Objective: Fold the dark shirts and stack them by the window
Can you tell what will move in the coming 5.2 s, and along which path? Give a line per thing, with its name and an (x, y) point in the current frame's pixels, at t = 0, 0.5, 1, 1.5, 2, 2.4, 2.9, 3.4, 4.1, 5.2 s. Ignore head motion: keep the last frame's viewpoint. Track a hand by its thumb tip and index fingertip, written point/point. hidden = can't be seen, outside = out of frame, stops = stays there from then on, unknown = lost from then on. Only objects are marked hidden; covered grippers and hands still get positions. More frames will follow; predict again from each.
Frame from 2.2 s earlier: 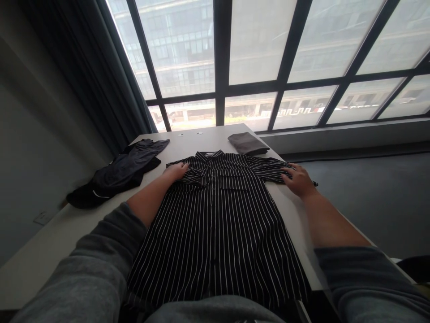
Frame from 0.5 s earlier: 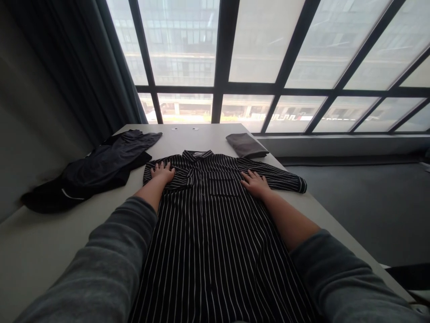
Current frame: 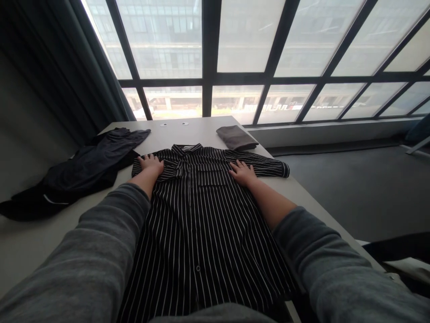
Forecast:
black pinstriped shirt: (196, 208) (195, 213) (193, 219) (193, 213) (193, 213) (188, 207) (186, 208) (188, 207) (208, 202) (195, 208)
left hand: (168, 157)/(163, 154) (189, 247)/(195, 223) (176, 279)/(186, 249) (218, 214)/(217, 201) (231, 179)/(225, 171) (231, 179)/(225, 171) unknown
right hand: (229, 169)/(231, 162) (227, 248)/(216, 223) (231, 287)/(215, 254) (244, 243)/(231, 221) (269, 173)/(271, 167) (274, 173)/(279, 168) (283, 172)/(284, 168) (282, 174)/(277, 170) (284, 174)/(283, 172) (278, 166)/(278, 163)

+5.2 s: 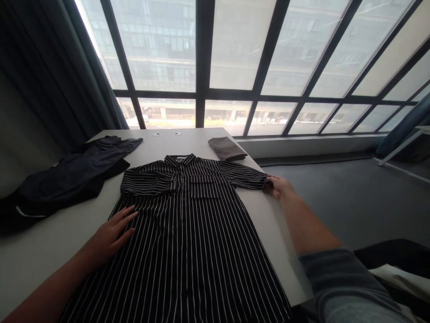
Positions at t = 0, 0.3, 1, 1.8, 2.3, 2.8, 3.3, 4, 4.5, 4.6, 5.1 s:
left hand: (131, 226)/(139, 211) (125, 221)/(134, 207) (133, 228)/(139, 216) (134, 230)/(141, 218) (134, 231)/(141, 218) (137, 230)/(141, 212) (140, 230)/(143, 213) (177, 188)/(175, 183) (127, 164)/(123, 164) (104, 167)/(98, 169) (114, 203)/(115, 194)
right hand: (265, 177)/(265, 174) (260, 164)/(260, 161) (193, 198)/(189, 190) (183, 199)/(177, 185) (186, 187)/(188, 176) (219, 176)/(223, 169) (220, 175)/(225, 168) stops

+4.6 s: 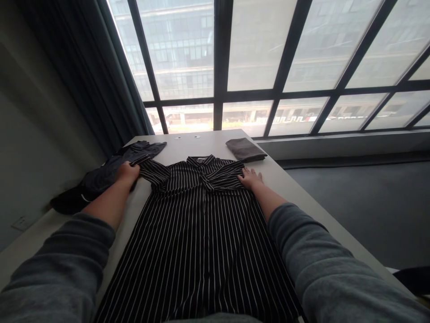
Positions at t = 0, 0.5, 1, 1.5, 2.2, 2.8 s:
black pinstriped shirt: (204, 220) (205, 220) (205, 227) (208, 232) (213, 225) (215, 224)
left hand: (139, 166)/(134, 168) (147, 196)/(148, 189) (168, 268)/(178, 244) (169, 291)/(182, 266) (204, 176)/(198, 170) (197, 170)/(195, 165)
right hand: (238, 174)/(243, 168) (239, 174)/(243, 165) (239, 237)/(230, 216) (246, 238)/(236, 219) (237, 179)/(241, 172) (241, 175)/(246, 169)

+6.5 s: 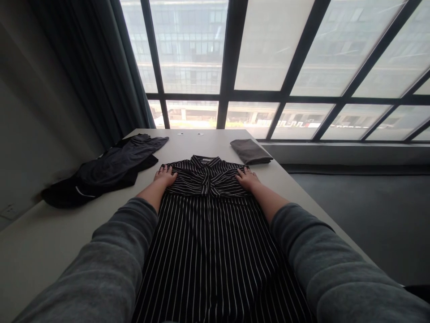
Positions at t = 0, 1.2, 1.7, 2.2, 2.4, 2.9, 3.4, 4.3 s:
black pinstriped shirt: (208, 223) (202, 214) (202, 208) (201, 214) (201, 214) (201, 214) (202, 217) (203, 218)
left hand: (177, 172)/(170, 166) (175, 162)/(168, 158) (181, 203)/(185, 191) (132, 304)/(149, 263) outside/(144, 277) outside/(134, 305) (106, 315)/(121, 305) unknown
right hand: (235, 175)/(239, 169) (224, 162)/(229, 158) (225, 195)/(222, 184) (265, 269)/(252, 244) (275, 295)/(258, 259) (283, 318)/(266, 287) (290, 307)/(276, 301) (296, 307)/(292, 312)

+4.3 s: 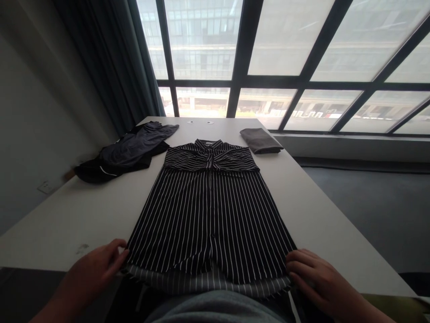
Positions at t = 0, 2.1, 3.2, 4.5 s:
black pinstriped shirt: (211, 199) (202, 198) (217, 201) (217, 196)
right hand: (290, 271)/(286, 275) (168, 150)/(170, 152) (194, 167)/(196, 160) (232, 163)/(234, 157)

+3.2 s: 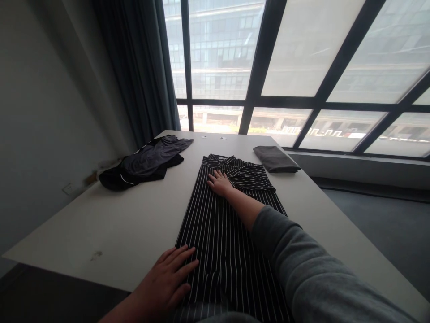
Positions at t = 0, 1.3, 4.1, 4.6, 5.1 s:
black pinstriped shirt: (228, 220) (229, 214) (217, 210) stops
left hand: (186, 285)/(199, 262) (222, 181)/(218, 174) (226, 252)/(226, 256) (225, 257)/(226, 257) (224, 250)/(224, 252)
right hand: (207, 181)/(209, 174) (246, 180)/(248, 173) unknown

